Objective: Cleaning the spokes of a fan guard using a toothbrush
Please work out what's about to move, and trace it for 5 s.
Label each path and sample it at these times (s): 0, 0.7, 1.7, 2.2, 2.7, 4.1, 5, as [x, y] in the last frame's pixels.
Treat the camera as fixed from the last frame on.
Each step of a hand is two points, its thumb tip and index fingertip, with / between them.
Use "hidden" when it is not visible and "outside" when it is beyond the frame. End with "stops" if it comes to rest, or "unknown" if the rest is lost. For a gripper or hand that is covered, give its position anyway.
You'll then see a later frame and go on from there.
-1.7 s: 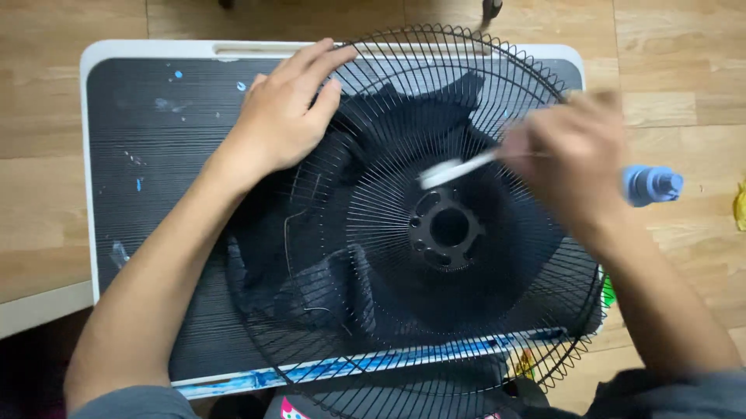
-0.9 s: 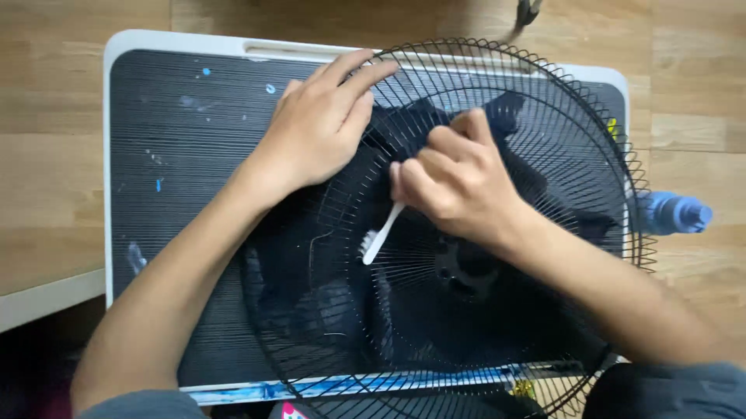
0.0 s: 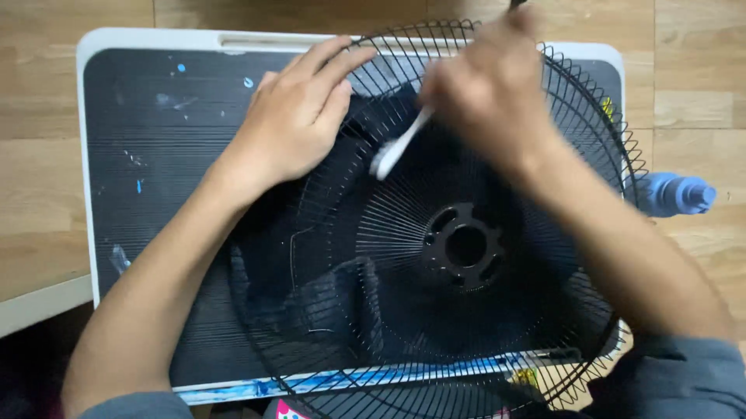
white toothbrush: [413, 130] [375, 254] [344, 221] [355, 169] [362, 132] [372, 177] [373, 243]
left hand: [343, 90]/[369, 53] [338, 92]/[365, 56] [332, 87]/[364, 53] [319, 77]/[359, 49] [316, 76]/[350, 50] [302, 85]/[348, 50] [312, 78]/[348, 50]
right hand: [404, 107]/[408, 119] [374, 168]/[400, 188] [388, 128]/[394, 153] [410, 92]/[416, 119] [404, 69]/[418, 97] [424, 98]/[440, 135] [349, 186]/[384, 199]

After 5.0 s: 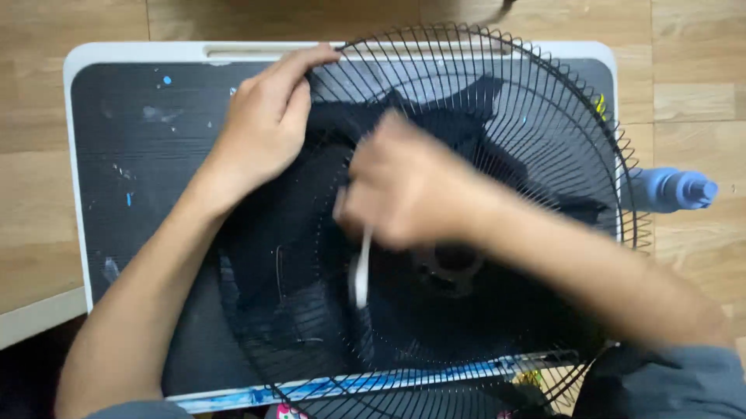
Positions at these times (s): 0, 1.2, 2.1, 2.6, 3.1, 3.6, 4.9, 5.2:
white toothbrush: [365, 250] [417, 182] [403, 290] [398, 235] [381, 191] [366, 183] [331, 211] [342, 305]
left hand: [301, 84]/[337, 54] [296, 87]/[336, 52] [301, 84]/[334, 59] [304, 88]/[306, 92] unknown
right hand: [339, 193]/[375, 205] [388, 144]/[423, 164] [384, 205]/[417, 223] [383, 159]/[429, 186] [365, 145]/[406, 167] [351, 154]/[373, 173] [340, 157]/[381, 196] [326, 221]/[366, 230]

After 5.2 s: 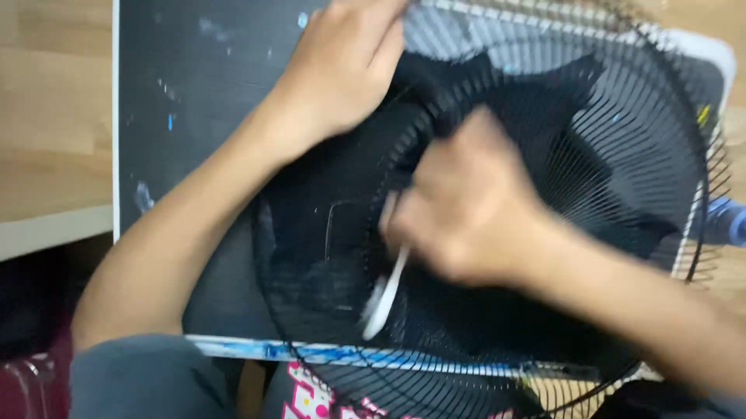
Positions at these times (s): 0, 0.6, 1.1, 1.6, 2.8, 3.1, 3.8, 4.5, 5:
white toothbrush: [396, 274] [374, 274] [405, 342] [404, 340] [465, 205] [449, 188] [402, 230] [457, 78] [423, 154]
black wire fan guard: [487, 215] [502, 211] [507, 210] [509, 209] [505, 217] [502, 216] [503, 209] [503, 214] [495, 215]
left hand: [397, 20]/[403, 20] [395, 17]/outside [395, 21]/outside [399, 21]/outside [400, 16]/outside [399, 16]/outside [397, 17]/outside stops
right hand: [395, 178]/[435, 197] [385, 185]/[426, 219] [387, 249]/[422, 265] [391, 247]/[426, 265] [434, 159]/[467, 184] [451, 125]/[495, 161] [413, 144]/[456, 181] [476, 42]/[489, 82] [478, 76]/[505, 126]

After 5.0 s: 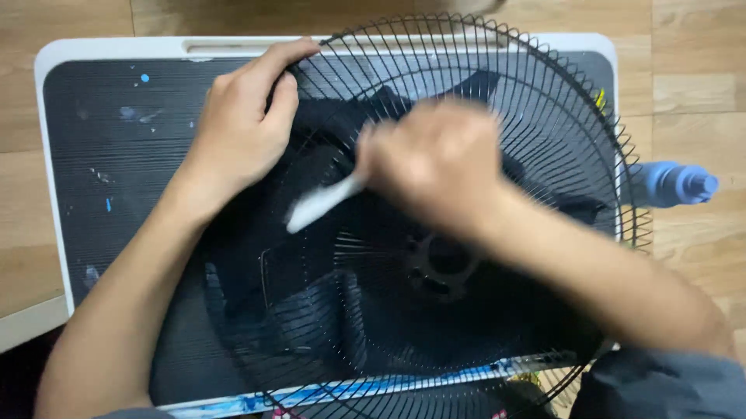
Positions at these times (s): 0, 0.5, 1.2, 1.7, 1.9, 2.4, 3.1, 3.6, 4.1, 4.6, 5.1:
white toothbrush: [343, 190] [338, 187] [359, 128] [307, 230] [377, 184] [413, 122] [323, 240] [374, 204] [422, 176] [399, 251] [714, 144]
black wire fan guard: [427, 230] [425, 231] [427, 234] [421, 237] [423, 235] [432, 236] [422, 231] [424, 235] [430, 233] [429, 236] [450, 238]
left hand: [288, 75]/[316, 45] [288, 74]/[317, 42] [291, 73]/[318, 43] [285, 74]/[317, 50] [287, 71]/[319, 47] [295, 70]/[316, 43] [297, 76]/[314, 46] [300, 71]/[318, 46] [300, 70]/[295, 75] [322, 86]/[320, 44] [330, 91]/[351, 51]
right hand: [374, 113]/[411, 150] [384, 109]/[409, 143] [391, 95]/[413, 138] [337, 160]/[377, 190] [392, 103]/[424, 133] [392, 83]/[419, 101] [331, 181]/[384, 206] [363, 137]/[388, 147] [397, 112]/[452, 128] [377, 189]/[413, 208] [724, 165]/outside

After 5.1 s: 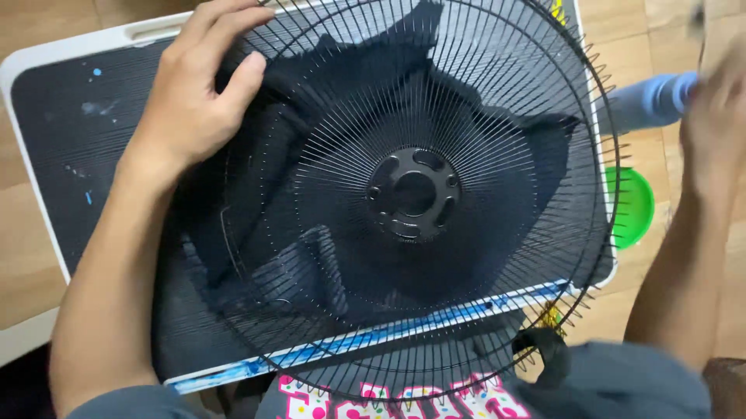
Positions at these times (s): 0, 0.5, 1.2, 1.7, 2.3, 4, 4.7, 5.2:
white toothbrush: [702, 52] [609, 221] [629, 216] [734, 155] [338, 222] [340, 78] [298, 138] [276, 194]
black wire fan guard: [410, 189] [410, 196] [404, 173] [401, 212] [400, 208] [399, 195] [398, 202] [395, 201]
left hand: [257, 59]/[270, 15] [262, 66]/[269, 34] [213, 119]/[196, 96] [252, 155]/[180, 134] [259, 62]/[261, 23] [252, 60]/[264, 17] [248, 57]/[262, 22] [241, 51]/[263, 23]
right hand: [715, 72]/[745, 42] [616, 238]/[610, 240] [636, 215]/[642, 219] [729, 172]/[728, 180] [322, 151]/[341, 145] [357, 24]/[391, 66] [307, 84]/[335, 110] [277, 130]/[311, 153]

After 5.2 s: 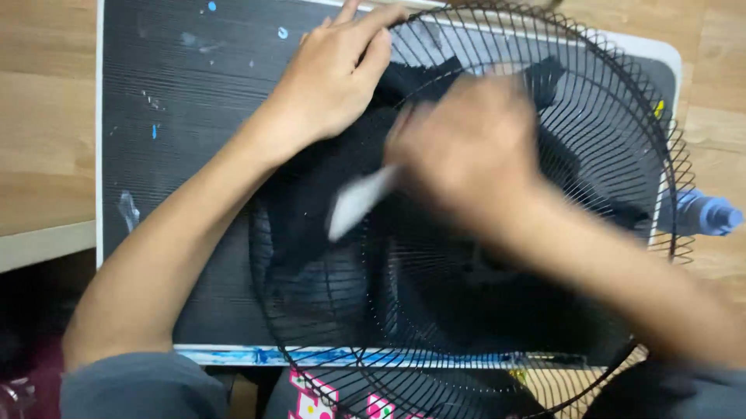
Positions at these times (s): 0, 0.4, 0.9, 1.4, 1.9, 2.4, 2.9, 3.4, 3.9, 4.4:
white toothbrush: [378, 186] [386, 179] [450, 127] [466, 169] [491, 192] [506, 144] [519, 134] [510, 130] [546, 145] [525, 166]
right hand: [407, 125]/[428, 158] [454, 102]/[468, 137] [493, 49]/[508, 84] [496, 98]/[521, 139] [557, 132]/[568, 170] [577, 104]/[574, 139] [560, 104]/[554, 132] [542, 103]/[542, 143] [555, 107]/[556, 139] [516, 128]/[524, 150]

